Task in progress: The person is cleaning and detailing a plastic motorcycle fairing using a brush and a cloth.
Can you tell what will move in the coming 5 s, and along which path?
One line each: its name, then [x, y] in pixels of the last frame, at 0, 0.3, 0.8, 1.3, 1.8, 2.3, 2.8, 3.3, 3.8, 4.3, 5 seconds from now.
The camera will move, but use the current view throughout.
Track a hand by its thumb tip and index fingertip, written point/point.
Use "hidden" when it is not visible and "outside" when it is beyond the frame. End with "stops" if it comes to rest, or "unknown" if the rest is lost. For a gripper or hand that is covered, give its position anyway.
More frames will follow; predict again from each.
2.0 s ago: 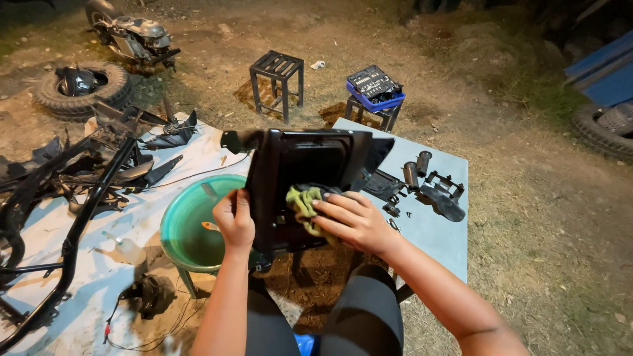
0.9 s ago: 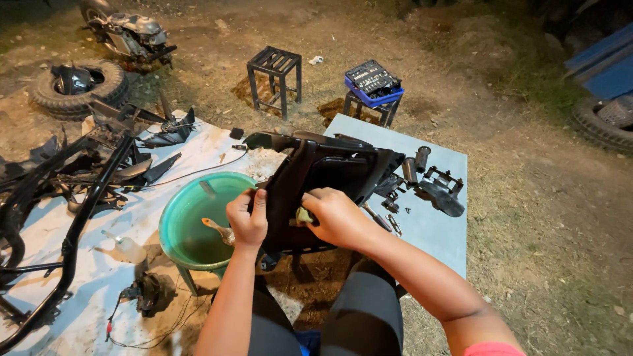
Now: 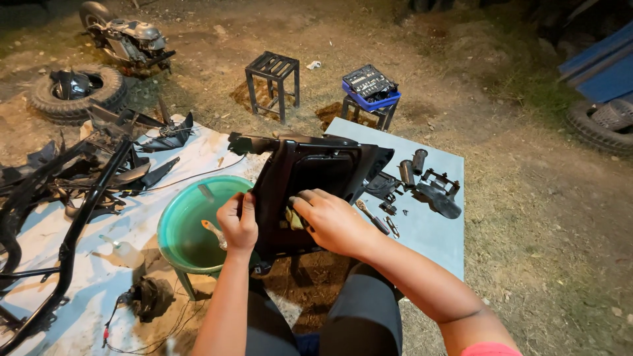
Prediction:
black plastic motorcycle fairing: [312, 188] [303, 185] [302, 196] [294, 208] [307, 212] [297, 205] [302, 213] [294, 201] [305, 200] [304, 190] [306, 176]
olive green cleaning cloth: [295, 216] [295, 211] [395, 170] [360, 183] [391, 176] [342, 187] [401, 183] [364, 176] [366, 197] [331, 209] [315, 217]
left hand: [250, 193]/[248, 211] [241, 191]/[248, 203] [236, 194]/[248, 203] [220, 203]/[235, 209] [228, 204]/[244, 216] [224, 207]/[241, 214] [228, 207]/[239, 223] [228, 208]/[242, 211] [245, 207]/[254, 210] [254, 197]/[265, 204] [268, 194]/[277, 202]
right hand: [309, 226]/[293, 200] [306, 221]/[293, 202] [391, 175]/[407, 158] [367, 207]/[366, 186] [396, 167]/[398, 163] [317, 217]/[337, 178] [397, 177]/[400, 173] [371, 198]/[367, 176] [362, 213]/[361, 199] [331, 232]/[331, 210] [313, 249]/[311, 227]

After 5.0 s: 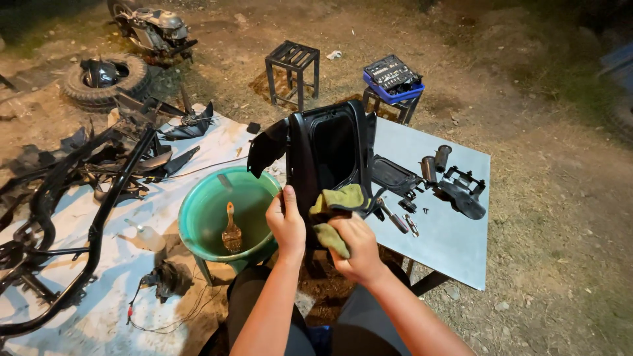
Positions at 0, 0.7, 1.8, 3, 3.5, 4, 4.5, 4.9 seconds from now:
black plastic motorcycle fairing: [326, 170] [342, 173] [321, 168] [324, 176] [319, 174] [308, 164] [318, 169] [320, 169]
olive green cleaning cloth: [334, 213] [341, 216] [361, 183] [349, 153] [347, 140] [322, 199] [348, 198] [333, 223]
left hand: [287, 188]/[296, 195] [303, 194]/[305, 213] [283, 184]/[284, 199] [302, 195]/[306, 198] [301, 196]/[305, 197] [273, 188]/[277, 204] [285, 191]/[290, 205] [285, 190]/[288, 207]
right hand: [331, 245]/[330, 223] [333, 260]/[322, 218] [356, 219]/[352, 205] [325, 191]/[343, 140] [318, 177]/[332, 132] [328, 232]/[320, 226] [349, 192]/[363, 166] [334, 233]/[335, 202]

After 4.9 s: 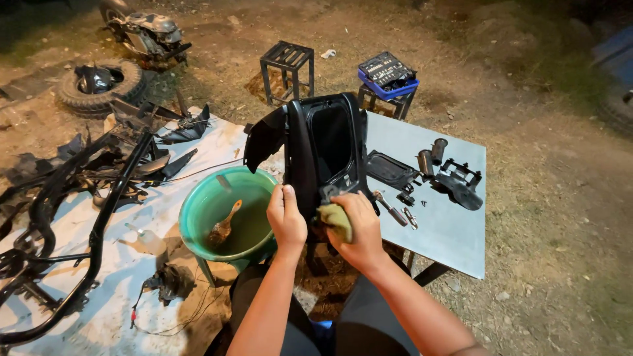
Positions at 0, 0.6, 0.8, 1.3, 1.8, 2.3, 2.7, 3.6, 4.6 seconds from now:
black plastic motorcycle fairing: [321, 163] [291, 168] [277, 166] [246, 162] [236, 170] [242, 176] [243, 177] [250, 176] [256, 185]
olive green cleaning cloth: [335, 216] [397, 163] [383, 162] [351, 175] [332, 185] [341, 182] [331, 186] [333, 206] [247, 171]
left hand: [287, 185]/[290, 201] [259, 183]/[265, 199] [247, 186]/[252, 203] [220, 190]/[227, 206] [205, 195]/[214, 208] [216, 196]/[224, 206] [216, 196]/[224, 206] [220, 197]/[230, 208] [231, 201]/[233, 192]
right hand: [336, 226]/[337, 195] [387, 156]/[374, 161] [380, 144]/[365, 162] [336, 169]/[335, 181] [320, 182]/[316, 189] [329, 174]/[329, 181] [313, 196]/[314, 201] [330, 192]/[326, 215] [260, 185]/[256, 155]

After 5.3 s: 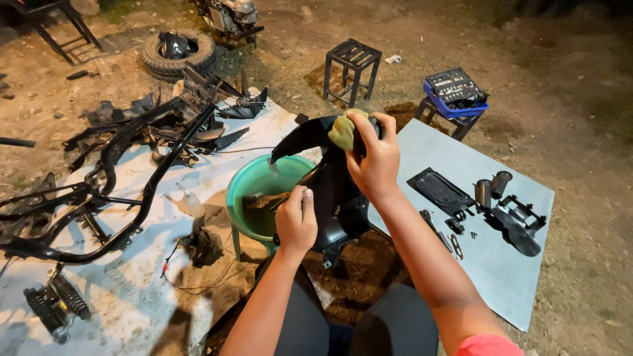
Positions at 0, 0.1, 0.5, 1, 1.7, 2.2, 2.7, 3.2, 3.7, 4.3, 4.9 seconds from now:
black plastic motorcycle fairing: [331, 186] [332, 184] [330, 168] [341, 167] [353, 181] [353, 169] [344, 167] [334, 169] [346, 177] [334, 167] [338, 166]
olive green cleaning cloth: [346, 131] [341, 133] [323, 196] [325, 214] [347, 162] [342, 217] [333, 206] [353, 204] [362, 207] [404, 193] [428, 190]
left hand: [309, 189]/[310, 194] [308, 188]/[310, 192] [305, 180]/[306, 185] [311, 179]/[314, 186] [326, 185]/[328, 191] [316, 178]/[318, 187] [304, 178]/[315, 179] [307, 177]/[304, 191] [313, 186]/[312, 202] [279, 181]/[282, 189] [265, 184]/[275, 172]
right hand: [351, 146]/[352, 114] [342, 153]/[346, 116] [336, 209]/[322, 186] [329, 229]/[331, 213] [348, 173]/[361, 169] [348, 235]/[355, 214] [341, 228]/[328, 207] [364, 226]/[353, 210] [366, 227]/[361, 209] [408, 190]/[405, 179] [449, 178]/[427, 170]

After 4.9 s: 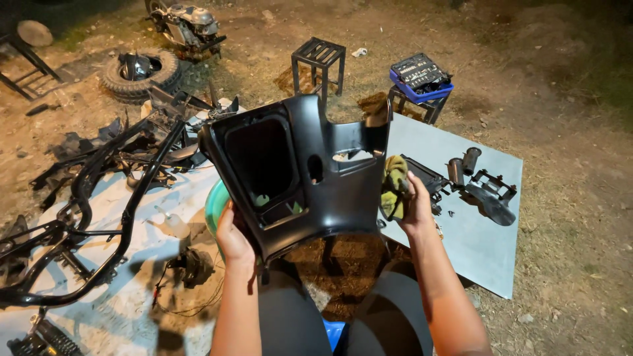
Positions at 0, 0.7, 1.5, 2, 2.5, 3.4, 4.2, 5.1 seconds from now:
black plastic motorcycle fairing: [302, 176] [338, 187] [325, 214] [325, 222] [320, 205] [319, 197] [335, 198] [342, 206]
olive green cleaning cloth: [395, 186] hidden hidden hidden [392, 200] [346, 179] [365, 177] [345, 185]
left hand: [230, 205]/[238, 191] [261, 204]/[271, 198] [309, 197]/[281, 186] [309, 206]/[291, 199] [304, 194]/[284, 187] [330, 199]/[295, 192] [346, 206]/[317, 193] [348, 212]/[327, 192]
right hand: [411, 171]/[391, 166] [389, 214]/[384, 186] [345, 248]/[347, 224] [347, 257]/[346, 230] [364, 226]/[389, 198] [348, 203]/[353, 176] [366, 192]/[372, 175] [351, 204]/[343, 188]

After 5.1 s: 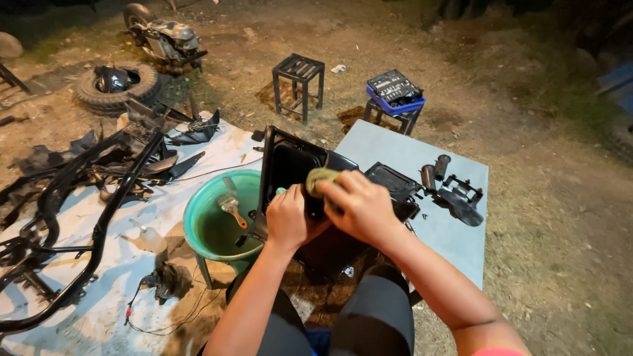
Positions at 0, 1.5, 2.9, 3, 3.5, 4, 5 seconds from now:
black plastic motorcycle fairing: [321, 206] [308, 190] [304, 215] [307, 216] [311, 220] [310, 205] [318, 231]
olive green cleaning cloth: [321, 183] [342, 219] [337, 169] [326, 166] [330, 145] [297, 234] [307, 202]
left hand: [328, 212]/[307, 193] [281, 217]/[271, 185] [261, 216]/[271, 192] [272, 217]/[275, 191] [279, 216]/[286, 195] [272, 203]/[278, 183] [292, 223]/[293, 200]
right hand: [328, 202]/[320, 186] [353, 242]/[348, 218] [353, 188]/[345, 167] [340, 187]/[333, 167] [343, 162]/[339, 146] [325, 250]/[305, 241] [318, 218]/[316, 199]

